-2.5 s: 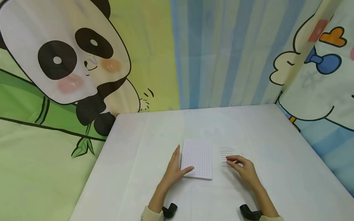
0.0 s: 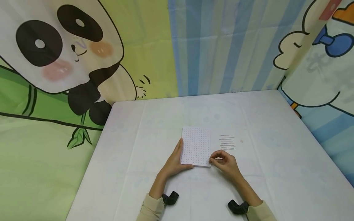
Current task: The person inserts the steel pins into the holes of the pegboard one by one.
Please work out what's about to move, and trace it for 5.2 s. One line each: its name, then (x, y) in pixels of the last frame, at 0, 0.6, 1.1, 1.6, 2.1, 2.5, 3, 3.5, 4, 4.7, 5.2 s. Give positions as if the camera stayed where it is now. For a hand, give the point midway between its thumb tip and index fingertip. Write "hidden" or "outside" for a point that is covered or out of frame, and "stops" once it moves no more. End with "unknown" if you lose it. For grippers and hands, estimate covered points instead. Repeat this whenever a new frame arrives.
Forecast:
right hand: (211, 160) (208, 163) (208, 164) (208, 165) (216, 155) (226, 151) stops

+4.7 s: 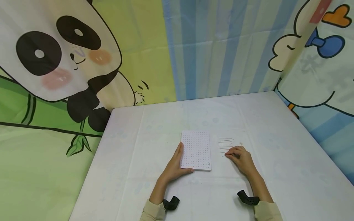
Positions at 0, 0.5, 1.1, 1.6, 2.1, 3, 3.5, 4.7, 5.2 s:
thin steel pin: (226, 155) (226, 154) (225, 150) (210, 160) (207, 162) stops
right hand: (226, 156) (226, 156) (225, 150) (213, 159) (209, 163) (207, 164) (210, 159) (225, 152) (224, 154)

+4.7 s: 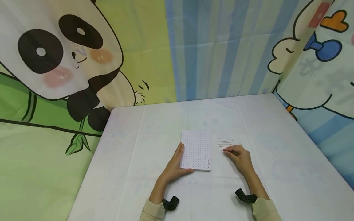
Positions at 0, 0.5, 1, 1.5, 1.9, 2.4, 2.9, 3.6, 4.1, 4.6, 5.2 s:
thin steel pin: (225, 152) (224, 153) (223, 153) (223, 153) (221, 149) (211, 158) (208, 160) stops
right hand: (224, 152) (223, 154) (223, 154) (224, 153) (221, 150) (213, 156) (209, 160) (207, 162) (207, 162) (216, 153) (227, 149)

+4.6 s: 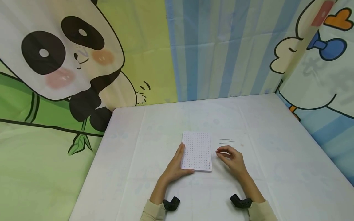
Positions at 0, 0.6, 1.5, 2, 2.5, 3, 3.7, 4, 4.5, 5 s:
thin steel pin: (226, 150) (226, 150) (227, 150) (226, 150) (226, 150) (227, 150) (226, 147) (219, 151) (211, 155) (208, 158)
right hand: (217, 154) (228, 149) (227, 151) (227, 151) (226, 151) (227, 151) (226, 148) (220, 149) (212, 156) (209, 158)

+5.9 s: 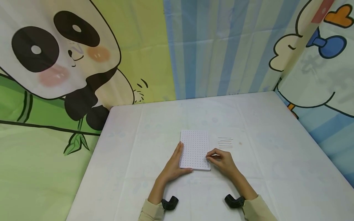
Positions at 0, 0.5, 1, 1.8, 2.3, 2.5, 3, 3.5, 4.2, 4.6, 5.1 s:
thin steel pin: (226, 147) (226, 147) (226, 147) (226, 147) (226, 147) (223, 148) (223, 148) (223, 148) (224, 145) (225, 144) (215, 150)
right hand: (206, 158) (207, 159) (212, 153) (224, 145) (223, 148) (222, 148) (222, 149) (223, 149) (224, 145) (225, 144) (217, 148)

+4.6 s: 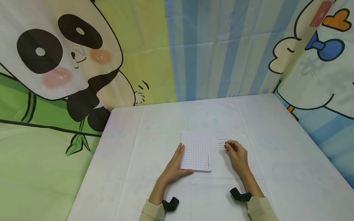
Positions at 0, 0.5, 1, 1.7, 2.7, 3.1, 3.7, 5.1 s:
thin steel pin: (225, 145) (216, 151) (208, 155) stops
right hand: (225, 145) (218, 149) (210, 155) (207, 156) (208, 156) (212, 153) (225, 143) (223, 147)

